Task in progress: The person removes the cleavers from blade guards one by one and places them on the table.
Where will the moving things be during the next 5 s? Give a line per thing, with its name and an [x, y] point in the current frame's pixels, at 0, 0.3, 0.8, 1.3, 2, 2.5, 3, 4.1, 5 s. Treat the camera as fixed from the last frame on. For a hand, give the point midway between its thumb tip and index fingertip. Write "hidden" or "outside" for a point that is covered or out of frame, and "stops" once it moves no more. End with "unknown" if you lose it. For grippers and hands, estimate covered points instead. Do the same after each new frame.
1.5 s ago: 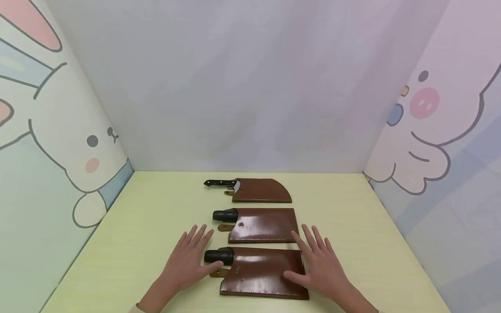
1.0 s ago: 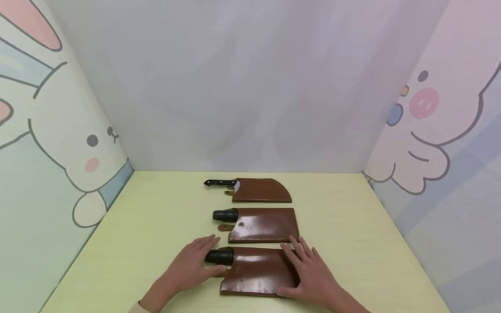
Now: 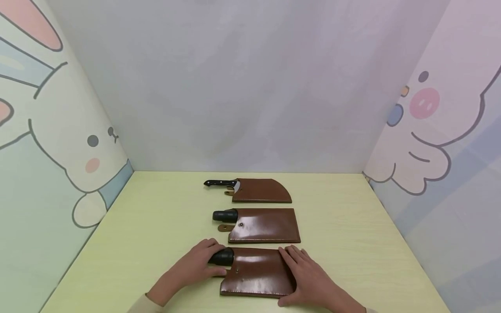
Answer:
large rectangular brown leather blade guard: [264, 272] [263, 273] [263, 269] [262, 265] [263, 264] [264, 265] [266, 266] [270, 265] [272, 265]
left hand: [226, 265] [225, 265] [224, 261] [222, 257] [218, 256] [217, 257] [215, 256] [210, 253] [207, 252]
right hand: [279, 279] [279, 279] [280, 275] [280, 272] [282, 270] [283, 271] [285, 271] [289, 271] [293, 270]

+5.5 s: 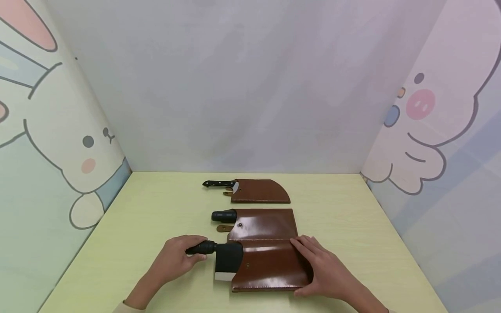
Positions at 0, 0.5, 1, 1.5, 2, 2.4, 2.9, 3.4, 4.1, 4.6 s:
large black cleaver with round handle: [224, 256] [222, 257] [221, 258] [220, 258] [218, 260] [216, 260] [214, 261] [212, 261] [204, 263] [199, 266]
large rectangular brown leather blade guard: [273, 265] [275, 265] [277, 265] [281, 264] [283, 265] [285, 265] [289, 265] [294, 264] [304, 264] [310, 267]
left hand: [205, 252] [202, 252] [199, 253] [196, 253] [192, 254] [187, 256] [184, 256] [179, 257] [171, 259] [166, 263]
right hand: [293, 270] [295, 270] [297, 271] [300, 269] [303, 270] [305, 270] [309, 270] [315, 270] [326, 271] [331, 274]

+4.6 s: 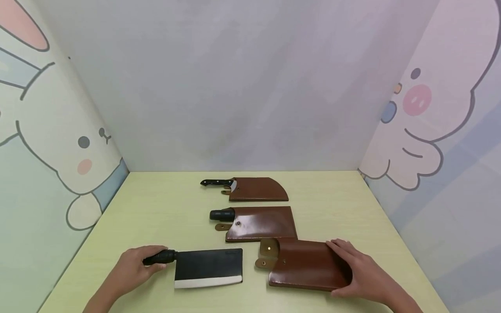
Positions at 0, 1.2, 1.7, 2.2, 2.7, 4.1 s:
left hand: [164, 263] [166, 269] [170, 255] [189, 228] [210, 220] [226, 218]
right hand: [330, 271] [329, 277] [327, 268] [315, 244] [295, 228] [277, 227]

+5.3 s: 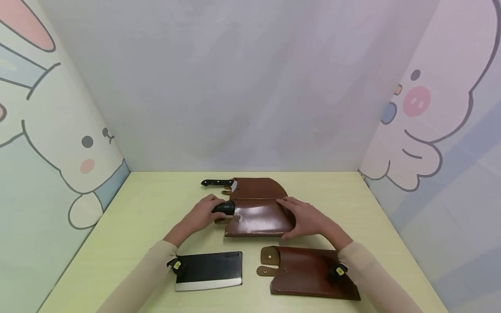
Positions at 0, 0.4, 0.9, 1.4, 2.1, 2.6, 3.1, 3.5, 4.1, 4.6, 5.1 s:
rectangular brown leather blade guard: [261, 217] [259, 213] [259, 212] [259, 214] [264, 215] [267, 214] [269, 214] [272, 214] [275, 213] stops
left hand: [224, 211] [222, 207] [221, 206] [221, 207] [217, 209] [213, 208] [210, 207] [205, 207] [200, 207] [195, 207] [192, 207]
right hand: [280, 221] [281, 217] [282, 214] [283, 216] [286, 217] [289, 217] [291, 217] [293, 216] [296, 216] [298, 216] [301, 216]

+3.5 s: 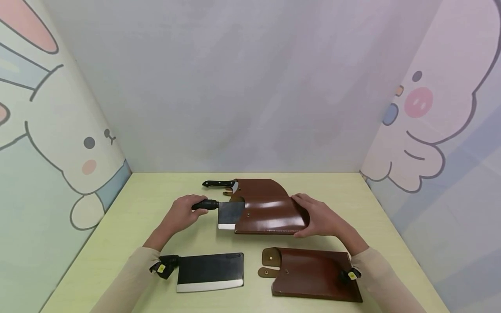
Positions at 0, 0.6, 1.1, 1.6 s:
left hand: [206, 208] [201, 207] [196, 208] [193, 208]

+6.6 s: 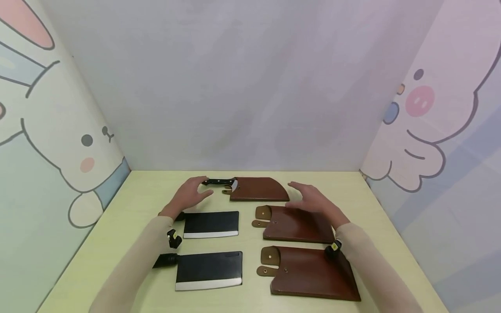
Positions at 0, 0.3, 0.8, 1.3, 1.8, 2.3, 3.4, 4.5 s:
right hand: [288, 195] [283, 193] [277, 193] [277, 194] [277, 194] [279, 193] [282, 194] [284, 193]

